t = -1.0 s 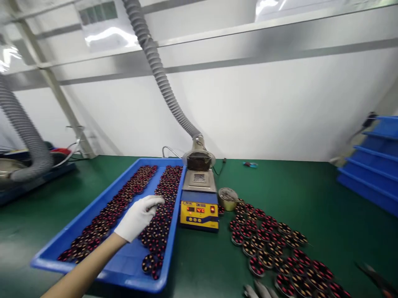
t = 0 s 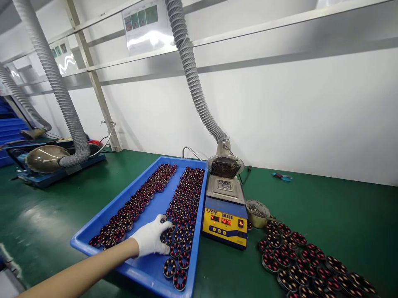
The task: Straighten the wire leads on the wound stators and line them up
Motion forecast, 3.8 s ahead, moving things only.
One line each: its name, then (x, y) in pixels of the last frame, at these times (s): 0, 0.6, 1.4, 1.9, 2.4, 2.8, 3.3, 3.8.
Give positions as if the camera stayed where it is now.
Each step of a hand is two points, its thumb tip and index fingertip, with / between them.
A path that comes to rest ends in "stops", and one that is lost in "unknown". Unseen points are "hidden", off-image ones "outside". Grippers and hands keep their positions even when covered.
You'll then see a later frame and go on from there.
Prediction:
bunch of wound stators: (167, 233) outside (267, 287) stops
bunch of wound stators: (173, 213) (173, 213) (173, 213) (176, 217) (224, 262) (254, 286) hidden hidden
left hand: (165, 253)/(171, 226) outside/(250, 297) (171, 231)/(178, 209) (176, 228)/(177, 212) outside/(228, 270) outside/(267, 285) (181, 210)/(183, 195) (181, 208)/(179, 197)
right hand: (249, 205)/(241, 207) (253, 237)/(252, 229) (243, 207)/(240, 202) (247, 206)/(239, 206) (251, 205)/(243, 208) (252, 205)/(241, 203) (247, 206)/(240, 206) (248, 203)/(243, 204)

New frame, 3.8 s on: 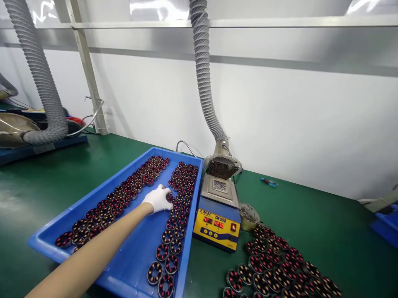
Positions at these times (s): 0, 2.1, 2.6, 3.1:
bunch of wound stators: (170, 198) outside hidden hidden
left hand: (171, 204)/(170, 193) outside (176, 191)/(178, 181) (175, 192)/(176, 183)

